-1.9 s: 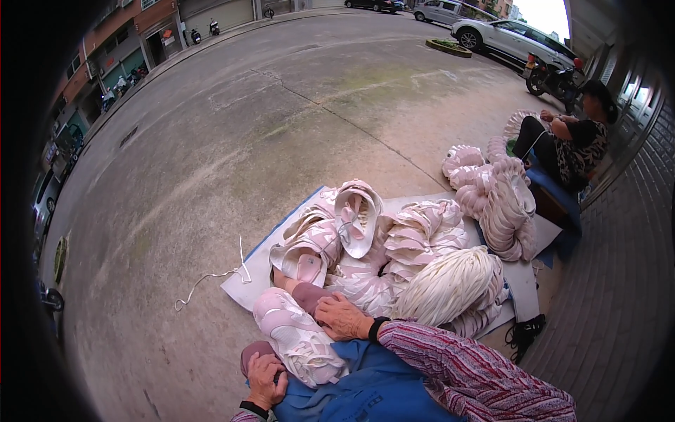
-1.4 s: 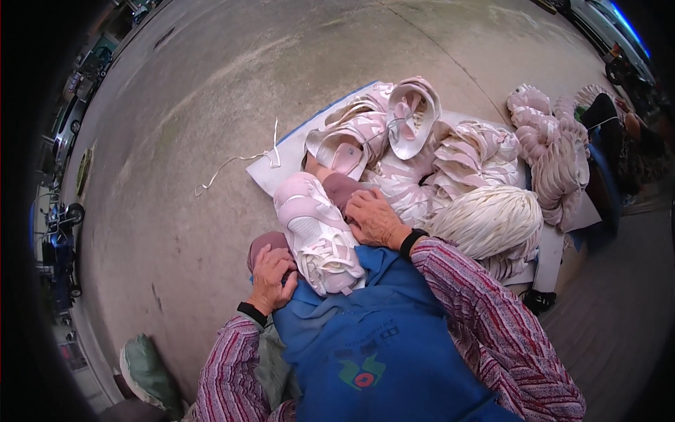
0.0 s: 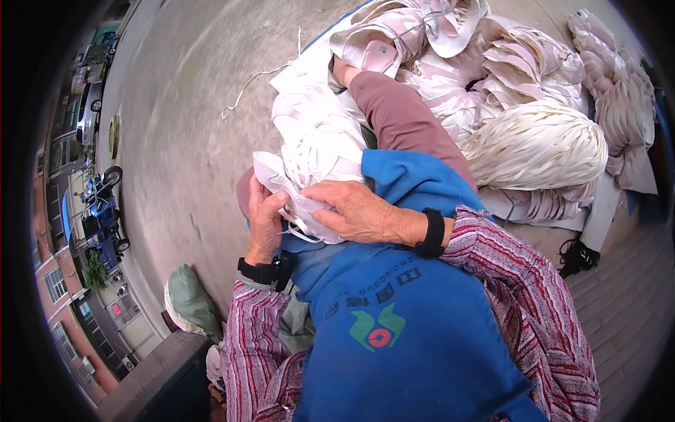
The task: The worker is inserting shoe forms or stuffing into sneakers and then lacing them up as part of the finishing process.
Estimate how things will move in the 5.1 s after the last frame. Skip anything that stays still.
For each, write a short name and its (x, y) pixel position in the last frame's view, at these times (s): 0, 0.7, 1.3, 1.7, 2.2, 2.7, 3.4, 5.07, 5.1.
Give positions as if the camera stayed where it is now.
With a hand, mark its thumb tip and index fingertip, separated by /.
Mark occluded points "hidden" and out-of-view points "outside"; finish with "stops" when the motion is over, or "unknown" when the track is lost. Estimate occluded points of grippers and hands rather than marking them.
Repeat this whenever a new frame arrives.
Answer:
stack of laced pink-white sneaker uppers: (308, 179) (321, 161) (285, 195) (295, 194) (318, 168) (282, 193) (313, 162) (277, 262) (276, 265)
left hand: (281, 192)/(271, 164) (291, 145)/(276, 144) (254, 164)/(290, 158) (255, 155)/(287, 153) (280, 154)/(307, 156) (253, 183)/(285, 169) (275, 160)/(298, 159) unknown
right hand: (319, 218)/(303, 193) (326, 134)/(330, 115) (295, 220)/(296, 178) (304, 165)/(296, 151) (327, 145)/(346, 129) (296, 198)/(283, 157) (329, 130)/(353, 109) (280, 247)/(271, 214) (284, 255)/(272, 219)

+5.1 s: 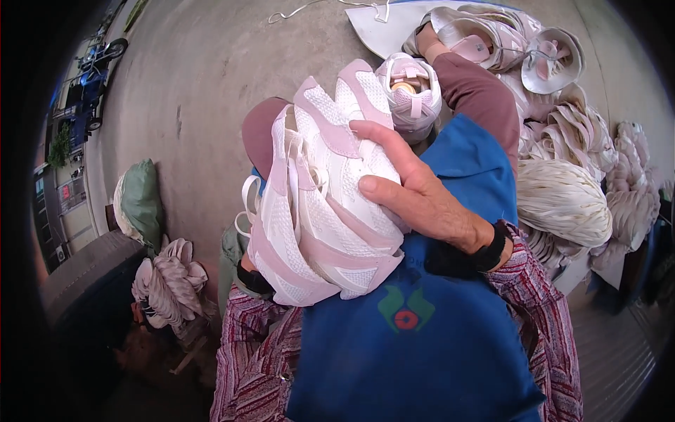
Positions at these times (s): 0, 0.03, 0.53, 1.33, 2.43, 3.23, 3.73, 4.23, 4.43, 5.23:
stack of laced pink-white sneaker uppers: (325, 190) (322, 194) (339, 212) (334, 228) (328, 190) outside (412, 24) stops
right hand: (358, 173)/(347, 130) (359, 185)/(348, 136) (383, 289)/(374, 197) (370, 249)/(373, 170) (315, 306)/(274, 216) outside (406, 54)/(399, 36) (395, 56)/(391, 32) (405, 52)/(404, 26) (531, 64)/(511, 30)

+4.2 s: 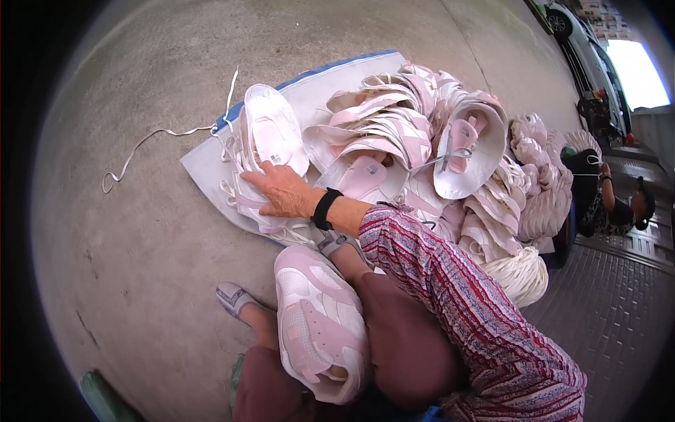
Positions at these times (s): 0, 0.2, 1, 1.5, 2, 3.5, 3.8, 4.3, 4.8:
unlaced pink-white sneaker upper: (320, 320) (320, 320) (320, 320) (324, 325) (308, 317) (281, 372) (278, 380) (315, 354) (313, 326)
left hand: outside outside outside (360, 382)/(338, 366) (343, 388)/(323, 376) (329, 416)/(294, 407) (327, 421)/(294, 413) (350, 414)/(342, 411) (356, 395)/(356, 387)
right hand: (267, 213)/(248, 178) (279, 210)/(264, 172) (519, 387)/(513, 364) (365, 342)/(363, 310) (350, 307)/(348, 299) (332, 341)/(334, 304) (343, 354)/(339, 297) (351, 365)/(332, 329) (349, 304)/(327, 304)

